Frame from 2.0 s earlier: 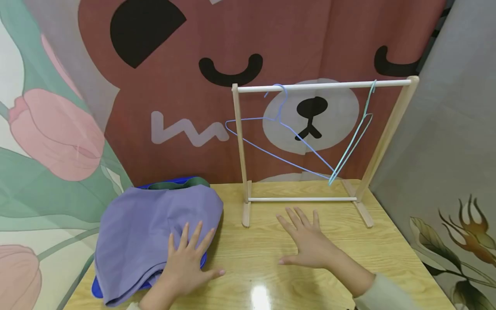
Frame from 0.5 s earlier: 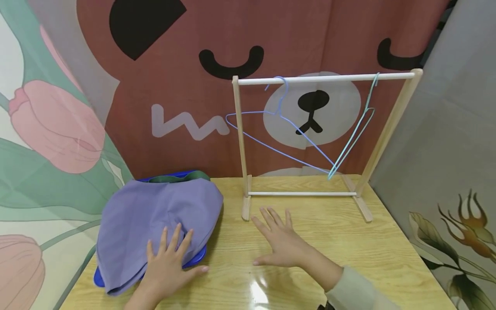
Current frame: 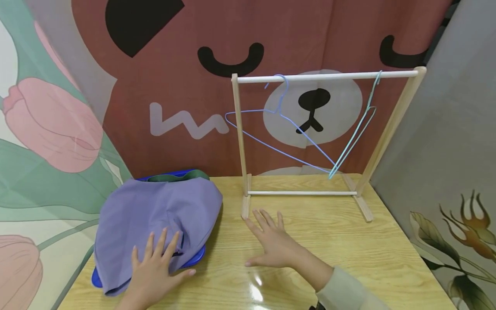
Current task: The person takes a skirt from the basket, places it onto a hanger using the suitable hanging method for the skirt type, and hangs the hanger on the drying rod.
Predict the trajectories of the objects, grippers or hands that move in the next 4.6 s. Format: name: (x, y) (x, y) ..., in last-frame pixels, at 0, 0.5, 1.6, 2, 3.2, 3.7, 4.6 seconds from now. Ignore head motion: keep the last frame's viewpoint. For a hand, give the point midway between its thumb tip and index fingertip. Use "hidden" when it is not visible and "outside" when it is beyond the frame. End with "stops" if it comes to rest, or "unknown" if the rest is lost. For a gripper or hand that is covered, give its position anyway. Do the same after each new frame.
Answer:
left hand: (188, 252) (180, 255) (165, 258) (161, 258) (154, 263) (148, 263) (143, 260)
right hand: (246, 240) (238, 243) (218, 246) (211, 245) (195, 261) (188, 265) (199, 254)

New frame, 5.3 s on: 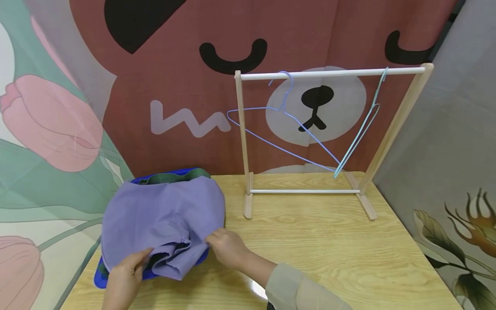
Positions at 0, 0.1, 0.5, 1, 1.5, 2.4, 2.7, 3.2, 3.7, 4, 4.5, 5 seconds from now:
purple skirt: (163, 224) (163, 224) (165, 225) (166, 226) (168, 225) (172, 225) (176, 225) (181, 227) (184, 226) (189, 226) (193, 227) (196, 228)
left hand: (149, 256) (150, 255) (150, 255) (152, 254) (162, 252) (176, 247) (182, 245) (189, 245) (194, 244) (198, 243) (203, 242) (209, 244)
right hand: (211, 243) (213, 242) (218, 238) (224, 234) (228, 233) (235, 225) (241, 221) (247, 216) (251, 212) (254, 209) (259, 206) (265, 208)

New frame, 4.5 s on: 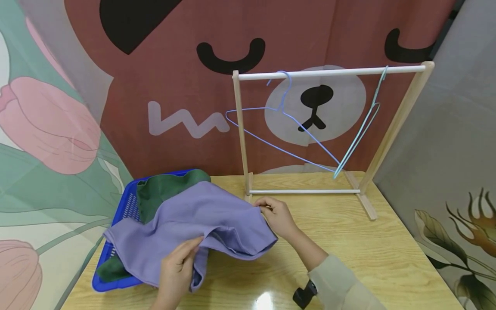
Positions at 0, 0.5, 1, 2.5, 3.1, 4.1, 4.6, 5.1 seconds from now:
purple skirt: (191, 229) (194, 230) (194, 232) (192, 237) stops
left hand: (201, 244) (207, 246) (213, 249) (221, 255) (222, 260) (230, 262) (218, 259) (196, 255)
right hand: (258, 207) (264, 209) (268, 217) (259, 244) stops

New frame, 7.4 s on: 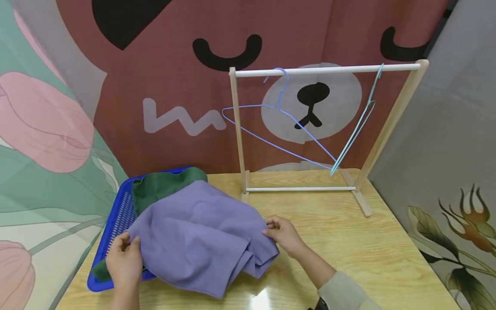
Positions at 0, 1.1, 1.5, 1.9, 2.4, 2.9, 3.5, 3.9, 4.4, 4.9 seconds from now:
purple skirt: (201, 239) (215, 241) (220, 241) (224, 241) (227, 241) (229, 242) (231, 243) (229, 244) stops
left hand: (136, 235) (160, 231) (166, 230) (170, 234) (170, 235) (166, 236) (164, 234) (166, 238) (164, 236) (159, 239)
right hand: (264, 228) (278, 216) (283, 213) (289, 211) (294, 211) (296, 211) (303, 212) (302, 222) (302, 238) (307, 237)

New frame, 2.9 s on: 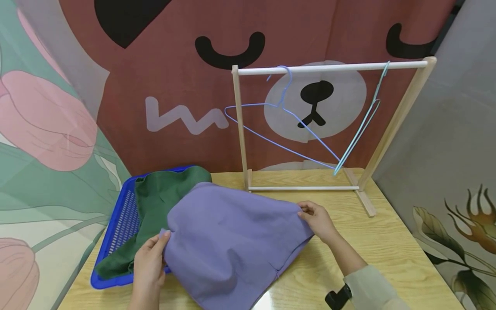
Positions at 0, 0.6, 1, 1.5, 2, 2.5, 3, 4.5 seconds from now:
purple skirt: (231, 241) (233, 242) (231, 244) (228, 245) (228, 245) (236, 245) (245, 245) (265, 247)
left hand: (168, 235) (166, 233) (168, 237) (166, 235) (161, 238) (170, 236) (179, 245) (211, 265)
right hand: (299, 210) (306, 212) (305, 222) (304, 238) (310, 236) (316, 222) (322, 210) (324, 199)

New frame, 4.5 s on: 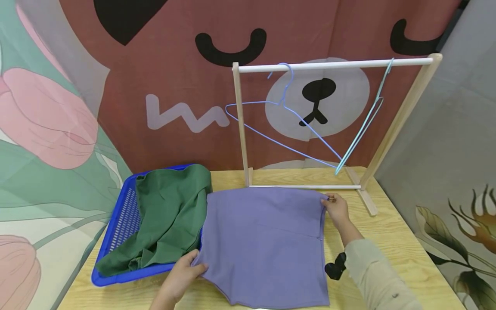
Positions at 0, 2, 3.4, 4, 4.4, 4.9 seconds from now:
left hand: (210, 264) (206, 288) (211, 277) (241, 286) (259, 291) (275, 296)
right hand: (326, 198) (330, 222) (335, 226) (350, 195) (354, 170) (354, 153)

